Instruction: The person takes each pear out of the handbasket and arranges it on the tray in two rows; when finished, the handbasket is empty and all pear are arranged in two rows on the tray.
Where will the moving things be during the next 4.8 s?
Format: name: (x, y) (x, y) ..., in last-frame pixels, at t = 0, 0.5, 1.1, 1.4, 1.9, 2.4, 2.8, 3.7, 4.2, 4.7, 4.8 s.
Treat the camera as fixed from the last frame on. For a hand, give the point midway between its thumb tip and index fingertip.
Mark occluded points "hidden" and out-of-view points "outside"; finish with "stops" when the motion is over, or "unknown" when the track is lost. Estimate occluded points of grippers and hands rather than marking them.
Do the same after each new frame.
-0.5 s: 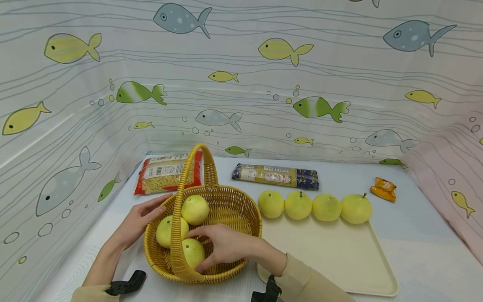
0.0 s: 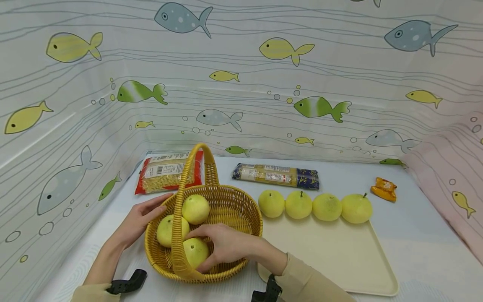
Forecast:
yellow pear: (192, 254) (194, 255) (194, 255) (196, 254) (207, 249) (216, 233) (220, 226) (236, 210) (247, 201) (256, 195) (258, 194)
right hand: (185, 258) (185, 258) (185, 258) (186, 258) (195, 252) (205, 235) (211, 228) (227, 209) (238, 199) (248, 193) (249, 191)

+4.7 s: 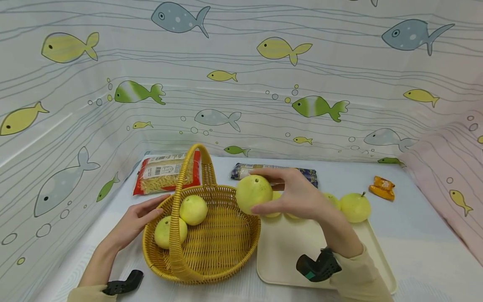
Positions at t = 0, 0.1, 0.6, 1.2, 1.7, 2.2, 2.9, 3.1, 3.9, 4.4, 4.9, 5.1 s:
yellow pear: (254, 195) (256, 194) (264, 187) (278, 198) (291, 192) (282, 205) (280, 234) (279, 237) (282, 236) (278, 232) (276, 230) (274, 229)
right hand: (246, 193) (247, 191) (256, 186) (271, 195) (285, 188) (277, 204) (273, 236) (273, 237) (280, 233) stops

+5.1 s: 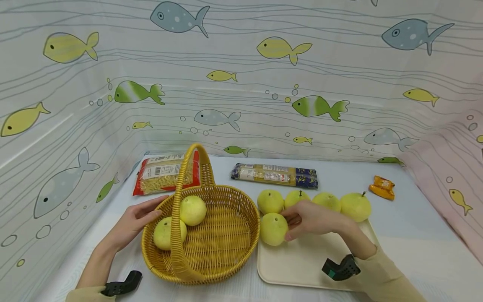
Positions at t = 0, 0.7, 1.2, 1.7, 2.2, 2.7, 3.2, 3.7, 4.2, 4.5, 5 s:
right hand: (276, 233) (278, 227) (281, 221) (279, 209) (275, 203) (271, 202) (245, 195) (212, 194) (190, 199) (190, 194) (185, 199)

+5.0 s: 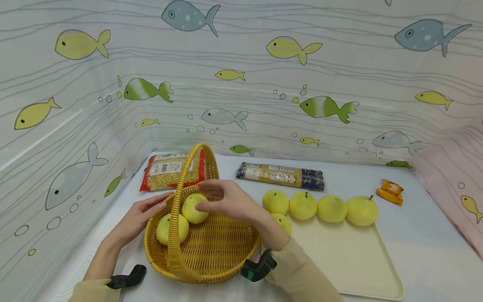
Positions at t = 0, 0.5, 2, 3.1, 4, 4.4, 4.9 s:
yellow pear: (195, 208) (196, 209) (201, 217) (215, 215) (247, 210) (273, 223) (304, 228)
right hand: (191, 196) (187, 206) (192, 215) (206, 213) (241, 208) (270, 219) (300, 224)

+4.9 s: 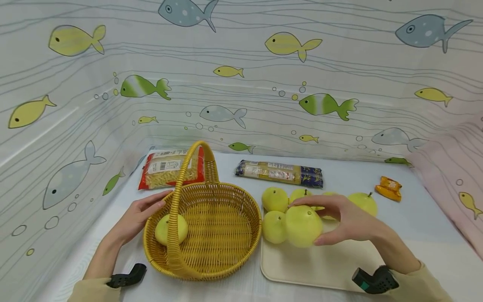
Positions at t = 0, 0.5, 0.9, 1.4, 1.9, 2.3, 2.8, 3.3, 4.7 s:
yellow pear: (303, 226) (316, 219) (315, 223) (312, 229) (310, 237) (309, 238) (310, 238) (308, 233) (307, 231)
right hand: (300, 223) (313, 218) (312, 221) (309, 227) (306, 235) (306, 236) (308, 234) (308, 231) (307, 230)

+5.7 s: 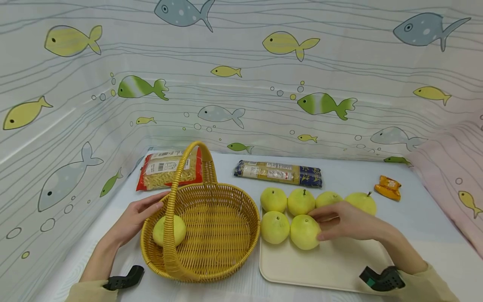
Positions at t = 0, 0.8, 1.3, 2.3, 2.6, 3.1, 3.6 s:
right hand: (309, 227) (309, 218) (281, 205) (205, 213) (190, 206) (168, 210) (165, 208)

